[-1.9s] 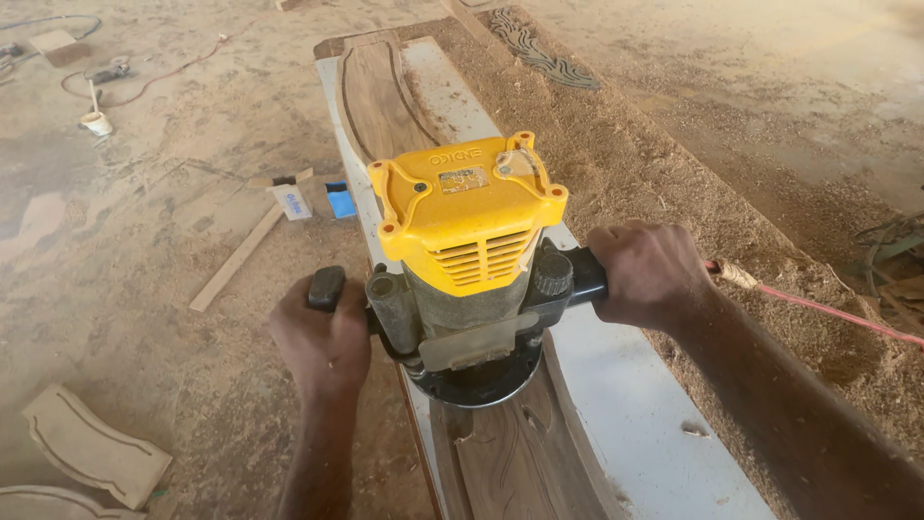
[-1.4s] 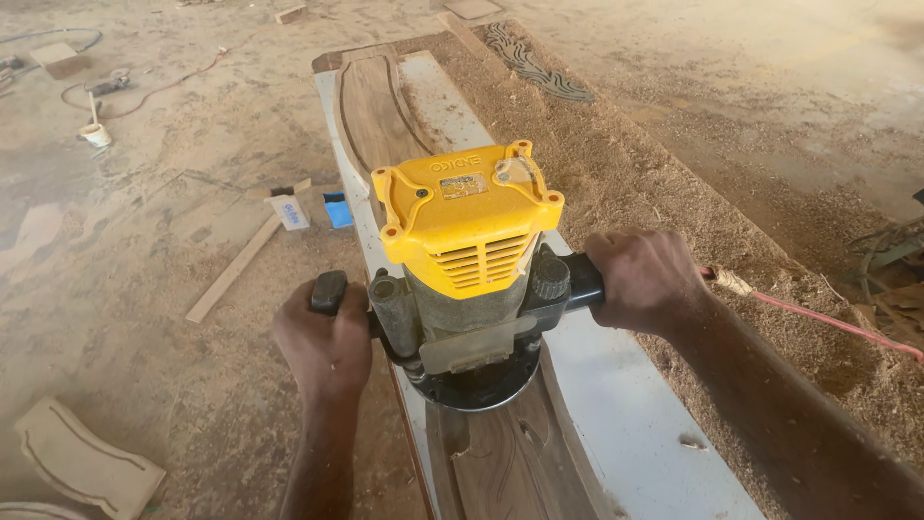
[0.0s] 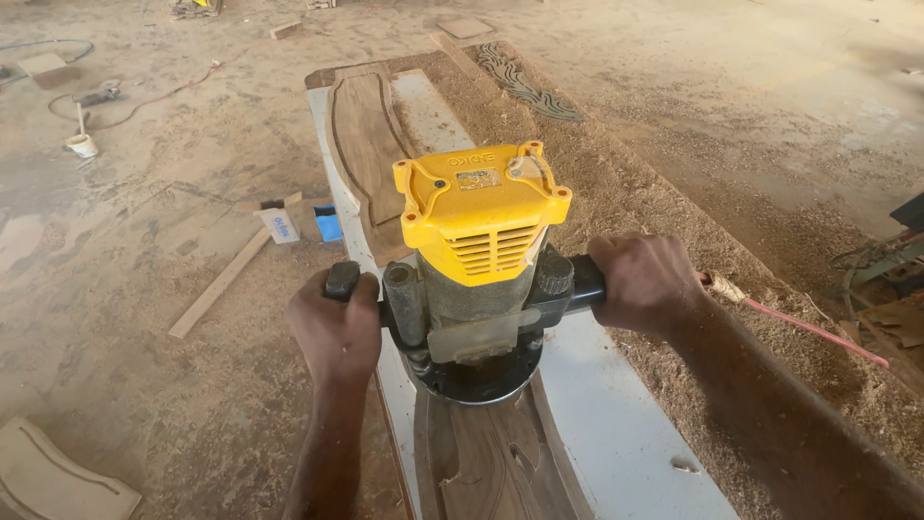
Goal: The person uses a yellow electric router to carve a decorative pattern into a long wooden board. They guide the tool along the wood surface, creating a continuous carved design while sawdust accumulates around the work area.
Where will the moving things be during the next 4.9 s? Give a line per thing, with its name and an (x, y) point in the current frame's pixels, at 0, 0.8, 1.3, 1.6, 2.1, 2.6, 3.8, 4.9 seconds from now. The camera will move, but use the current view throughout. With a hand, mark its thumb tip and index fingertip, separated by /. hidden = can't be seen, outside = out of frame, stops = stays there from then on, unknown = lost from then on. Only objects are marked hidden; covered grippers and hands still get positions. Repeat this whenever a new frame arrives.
yellow electric router: (476, 277) (512, 265) (574, 232) (537, 269) (541, 330) (529, 295) (530, 358) (517, 341)
left hand: (363, 278)/(361, 290) (392, 266)/(394, 275) (426, 242)/(419, 242) (383, 276)/(378, 279) (367, 331)/(362, 346) (359, 298)/(355, 313) (345, 375)/(343, 387) (342, 373)/(342, 387)
right hand: (611, 289)/(609, 275) (627, 283)/(626, 271) (665, 265)/(674, 262) (644, 294)/(653, 289) (662, 349)/(670, 344) (661, 323)/(670, 316) (657, 358)/(666, 353) (651, 335)/(664, 334)

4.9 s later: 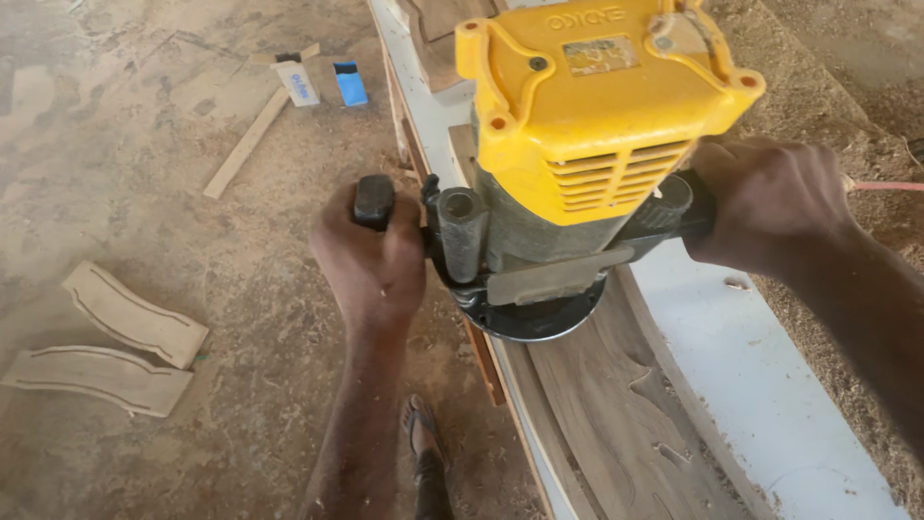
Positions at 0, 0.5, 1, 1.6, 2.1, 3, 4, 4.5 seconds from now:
yellow electric router: (570, 185) (497, 181) (462, 180) (461, 175) (491, 154) (527, 212) (566, 205) (584, 201)
left hand: (401, 203)/(401, 217) (366, 200)/(367, 220) (358, 195)/(357, 214) (355, 186)/(356, 190) (373, 154)/(374, 169) (385, 211)/(382, 228) (394, 227)/(395, 243) (404, 250)/(402, 274)
right hand: (704, 190)/(718, 188) (663, 207)/(668, 192) (646, 200)/(649, 192) (633, 194)/(639, 178) (637, 189)/(639, 165) (671, 238)/(678, 220) (692, 200)/(695, 204) (690, 187)/(688, 155)

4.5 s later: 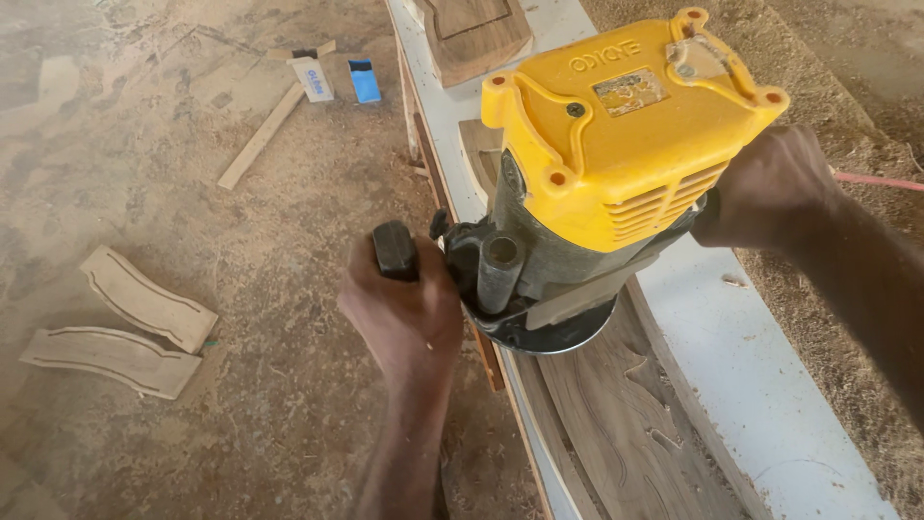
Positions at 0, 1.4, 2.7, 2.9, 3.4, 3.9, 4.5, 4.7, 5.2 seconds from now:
yellow electric router: (595, 199) (571, 179) (621, 187) (631, 183) (641, 181) (636, 190) (626, 207) (625, 210) (615, 224)
left hand: (416, 241)/(414, 265) (401, 217)/(399, 235) (433, 208)/(428, 215) (434, 209)/(430, 218) (432, 212)/(428, 223) (424, 218)/(422, 223) (418, 241)/(417, 250) (415, 244)/(411, 263) (410, 264)/(407, 281)
right hand: (702, 189)/(701, 157) (692, 180)/(689, 165) (737, 199)/(737, 201) (742, 209)/(742, 192) (737, 204)/(749, 195) (736, 207)/(742, 194) (721, 219)/(722, 195) (739, 225)/(738, 206) (746, 247)/(759, 247)

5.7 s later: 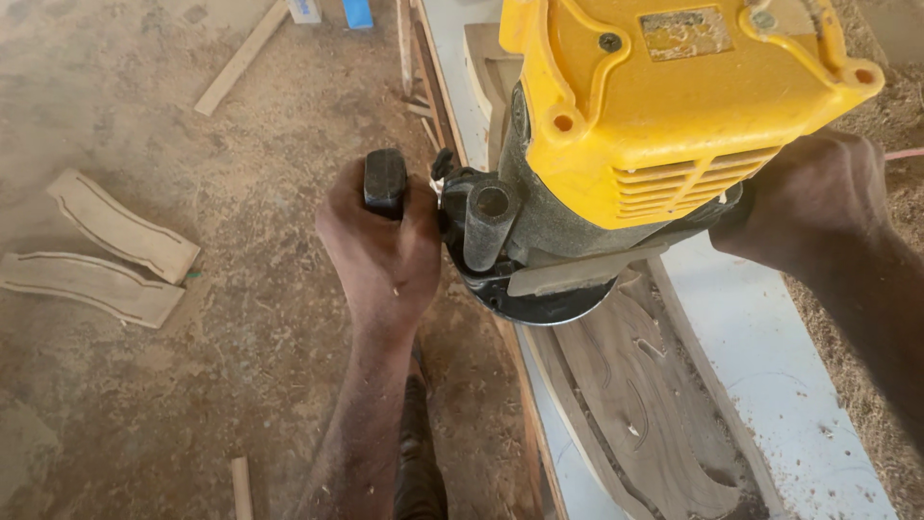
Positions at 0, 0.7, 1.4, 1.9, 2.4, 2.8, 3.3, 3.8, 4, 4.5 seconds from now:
yellow electric router: (632, 162) (663, 169) (571, 143) (607, 231) (628, 257) (577, 205) (569, 184) (552, 146) (559, 138) (572, 116)
left hand: (412, 188)/(406, 207) (436, 189)/(436, 202) (430, 150)/(423, 148) (455, 219)/(441, 214) (468, 235)/(452, 222) (439, 192)/(428, 197) (415, 172)/(408, 183) (401, 129)/(397, 144) (404, 121)/(403, 130) (414, 101)/(407, 118)
right hand: (735, 187)/(750, 167) (735, 191)/(735, 134) (688, 163)/(693, 123) (703, 237)/(711, 238) (697, 257)/(687, 213) (676, 214)/(674, 196) (683, 211)/(704, 181) (665, 212)/(695, 182) (668, 214)/(699, 183) (674, 210)/(702, 169)

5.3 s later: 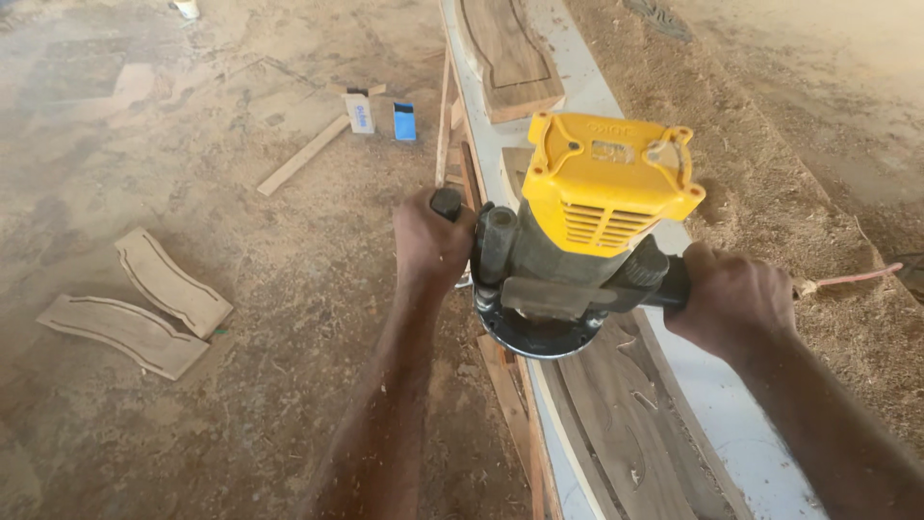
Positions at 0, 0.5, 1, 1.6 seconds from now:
yellow electric router: (580, 240) (584, 218) (575, 207) (591, 230)
left hand: (464, 210)/(459, 219) (465, 195)/(461, 202) (458, 184)/(455, 197) (472, 199)/(468, 204)
right hand: (676, 298)/(691, 283) (671, 278)/(688, 259) (664, 269)/(682, 252) (671, 277)/(691, 259)

